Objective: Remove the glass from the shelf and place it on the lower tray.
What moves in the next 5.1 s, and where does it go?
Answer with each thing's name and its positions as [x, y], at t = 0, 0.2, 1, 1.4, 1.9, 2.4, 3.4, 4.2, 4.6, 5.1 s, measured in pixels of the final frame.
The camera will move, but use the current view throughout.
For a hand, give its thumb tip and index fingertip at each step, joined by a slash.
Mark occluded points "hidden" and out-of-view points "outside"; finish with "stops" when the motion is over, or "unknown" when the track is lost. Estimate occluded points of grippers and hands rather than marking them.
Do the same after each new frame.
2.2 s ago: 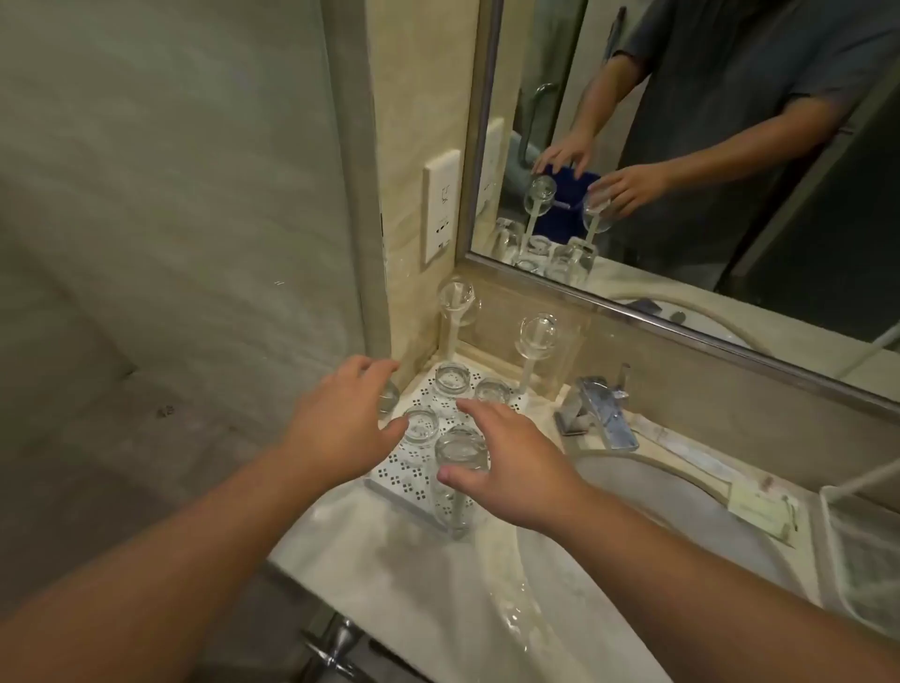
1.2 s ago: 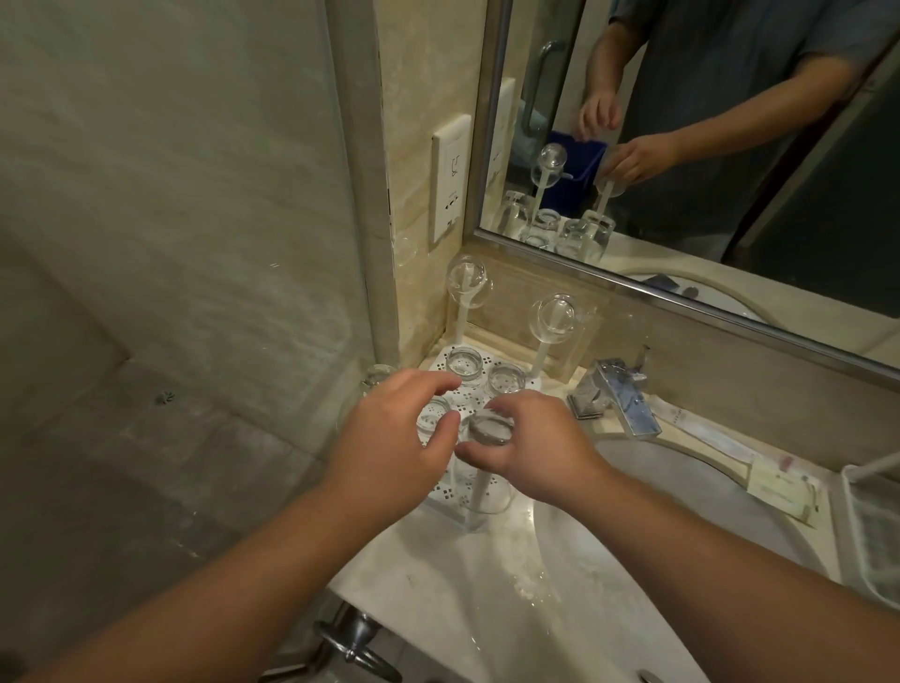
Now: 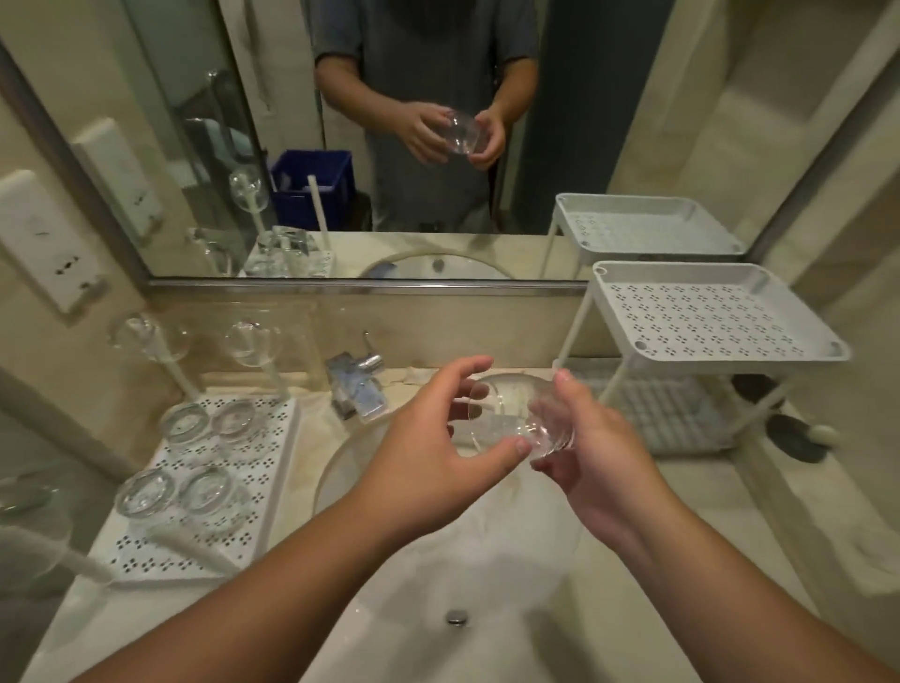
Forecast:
clear drinking glass: [520, 415] [593, 399] [619, 371] [623, 420] [662, 448] [641, 404] [590, 387] [591, 400] stops
left hand: [529, 448]/[499, 360] [628, 428]/[573, 334] [660, 407]/[613, 337] [655, 456]/[616, 386] [691, 472]/[640, 425] [645, 422]/[649, 419] [628, 403]/[605, 403] [575, 431]/[571, 431] [409, 411]/[408, 382] outside
right hand: [549, 373]/[524, 394] [628, 368]/[574, 378] [646, 405]/[651, 360] [620, 460]/[647, 390] [648, 477]/[669, 421] [624, 421]/[648, 385] [587, 399]/[599, 374] [587, 457]/[608, 426] [408, 425]/[430, 383] [44, 504]/[62, 431]

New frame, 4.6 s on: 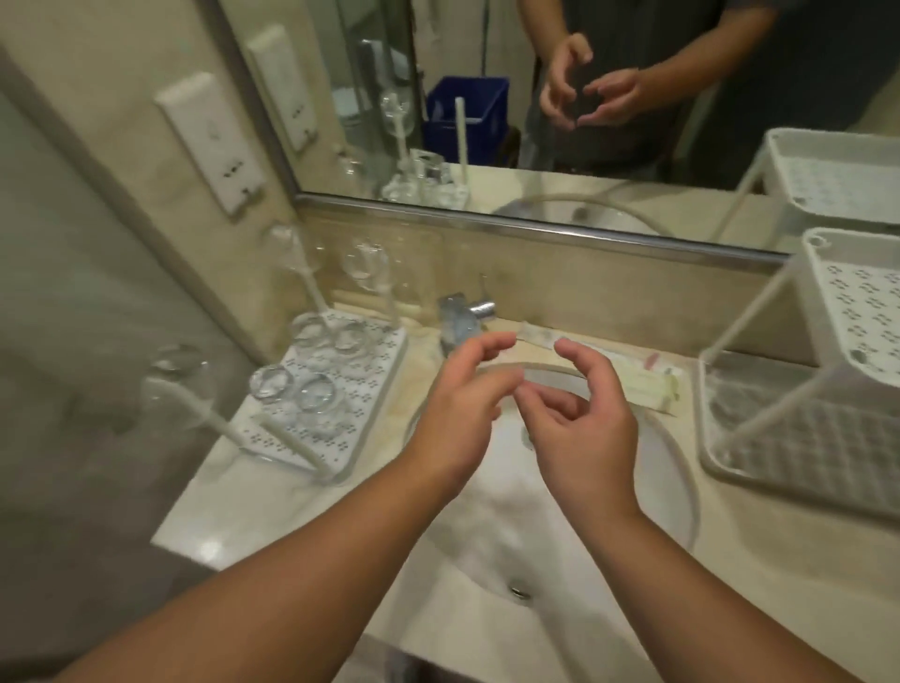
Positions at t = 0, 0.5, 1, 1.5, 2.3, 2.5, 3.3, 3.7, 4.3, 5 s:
clear drinking glass: [179, 386] [149, 373] [129, 364] [120, 345] [600, 382] [723, 447] outside [885, 468] [830, 425] [859, 429]
left hand: [521, 373]/[528, 339] [161, 343]/[147, 301] [202, 401]/[145, 353] [186, 382]/[135, 320] [622, 417]/[570, 320] [752, 481]/[685, 377] outside/[875, 484] outside/[861, 458] [843, 465]/[842, 427] [815, 494]/[798, 461]
right hand: [517, 388]/[553, 346] [192, 375]/[213, 315] [128, 373]/[167, 316] [127, 345]/[127, 291] [635, 396]/[612, 367] [741, 468]/[736, 414] [850, 541]/outside [836, 477]/outside [798, 427]/[848, 410] [841, 484]/[888, 458]

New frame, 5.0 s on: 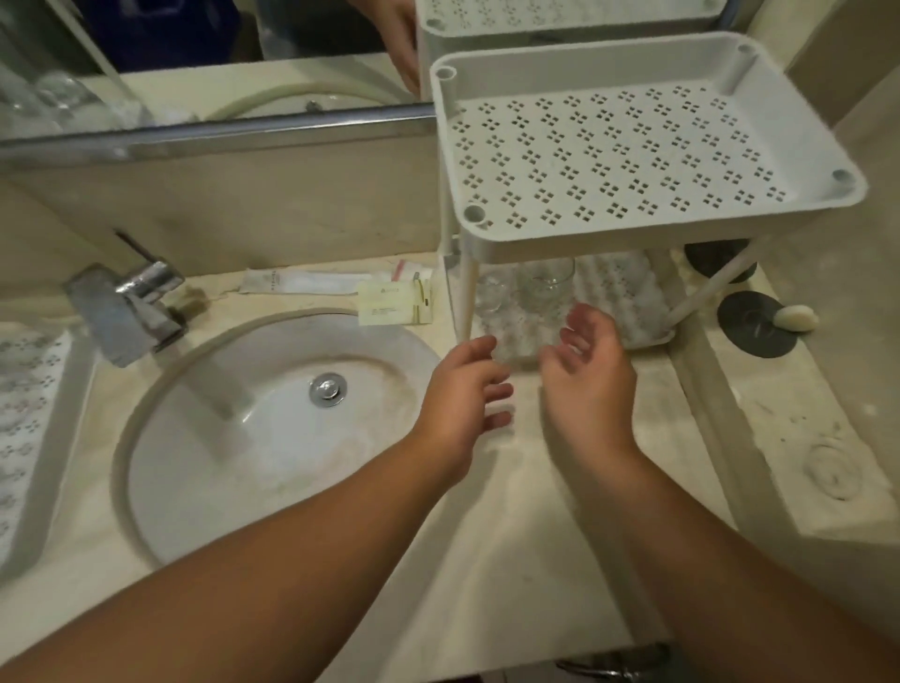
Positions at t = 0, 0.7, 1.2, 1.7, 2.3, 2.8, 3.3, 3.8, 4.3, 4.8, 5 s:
clear drinking glass: outside outside outside outside outside outside [46, 236] [483, 362] [594, 397] [605, 344] [611, 318]
left hand: [505, 374]/[503, 339] outside outside outside outside outside outside/[41, 242] [452, 383]/[427, 314] [618, 443]/[607, 388] [592, 385]/[581, 326] [595, 348]/[587, 300]
right hand: [543, 347]/[572, 306] outside outside outside outside outside outside [402, 429]/[497, 303] [565, 439]/[627, 356] [573, 382]/[634, 320] [578, 343]/[636, 296]

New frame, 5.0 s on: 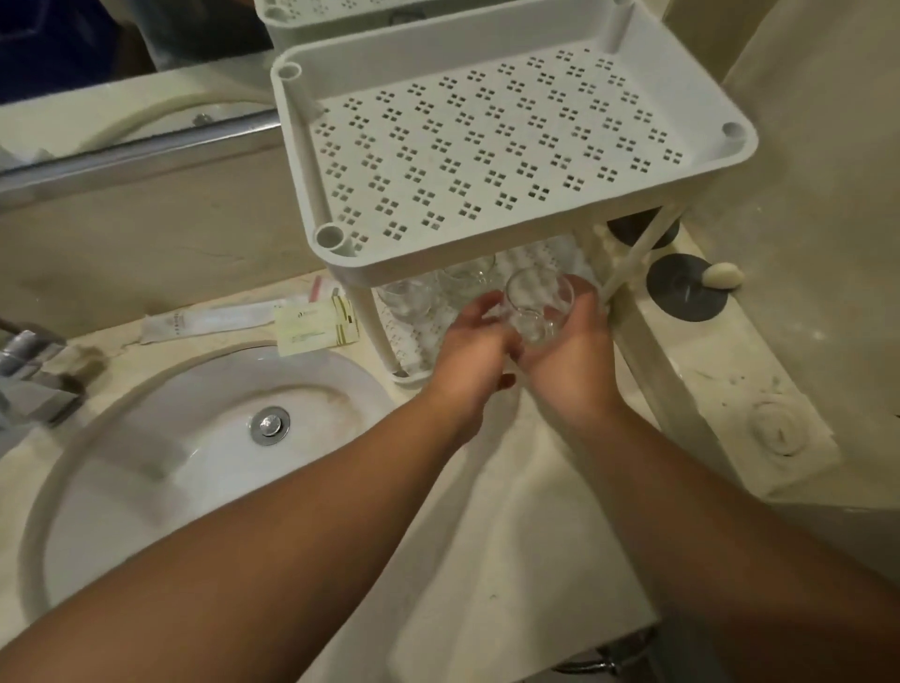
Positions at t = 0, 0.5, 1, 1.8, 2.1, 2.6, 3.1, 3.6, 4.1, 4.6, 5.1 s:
clear drinking glass: [539, 304] [532, 265] [517, 252] stops
left hand: [516, 347]/[505, 293] [498, 293]/[504, 291] [492, 268]/[490, 265] [463, 349]/[474, 335] [302, 429]/[333, 410] outside outside outside outside outside unknown
right hand: [506, 340]/[558, 279] [505, 288]/[551, 245] [498, 250]/[519, 236] [486, 321]/[533, 278] [371, 404]/[393, 352] outside outside outside outside outside unknown

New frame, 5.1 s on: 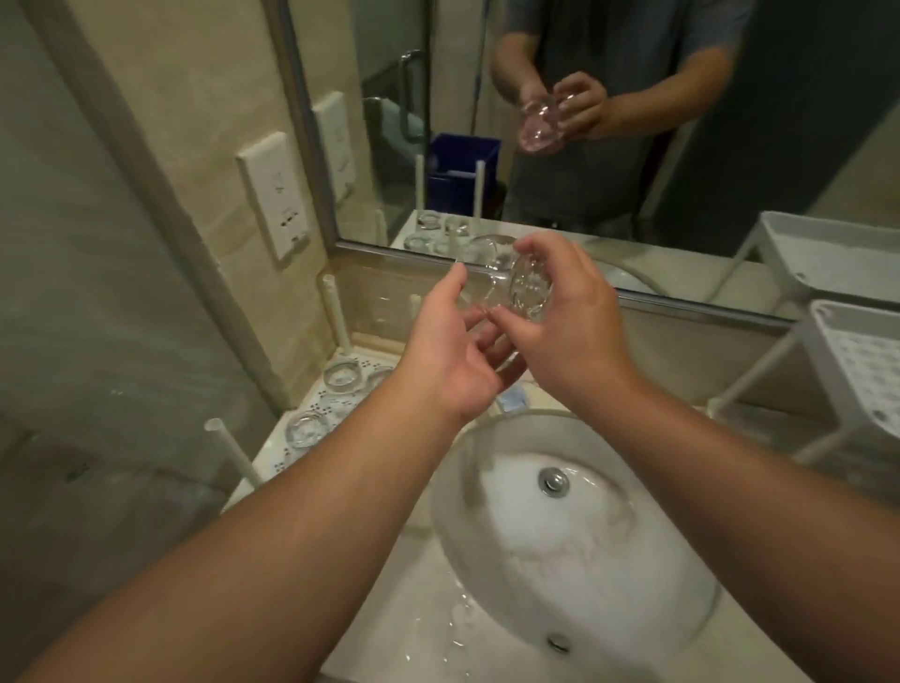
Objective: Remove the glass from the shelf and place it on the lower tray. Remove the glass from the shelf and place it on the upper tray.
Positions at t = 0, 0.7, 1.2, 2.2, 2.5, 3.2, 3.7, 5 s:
clear drinking glass: [506, 277] [868, 517] outside [840, 484] [826, 477] [813, 490] stops
left hand: [474, 261]/[506, 302] outside/[841, 481] outside/[890, 530] [876, 529]/[829, 494] [867, 524]/[813, 489] [847, 532]/[848, 535] [752, 505]/[741, 488] [323, 397]/[329, 408]
right hand: [496, 310]/[515, 251] [829, 551]/outside [869, 593]/outside [828, 512]/[860, 473] [824, 517]/[844, 470] [793, 519]/[847, 475] [782, 522]/[808, 487] [341, 459]/[344, 406]

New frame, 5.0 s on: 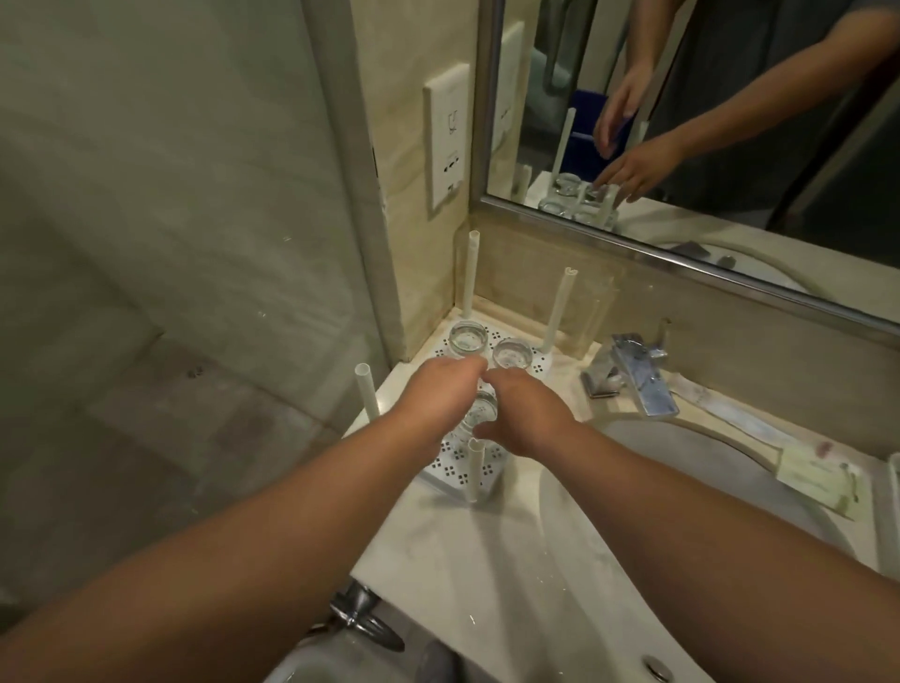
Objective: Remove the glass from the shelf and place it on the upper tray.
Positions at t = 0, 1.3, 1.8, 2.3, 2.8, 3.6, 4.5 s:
clear drinking glass: [480, 413] [521, 387] [700, 374] outside outside outside outside
left hand: [483, 366]/[485, 378] [489, 378]/[492, 397] [664, 364]/[699, 424] outside outside outside outside
right hand: [472, 428]/[480, 374] [495, 406]/[514, 354] [649, 392]/[700, 326] outside outside outside outside

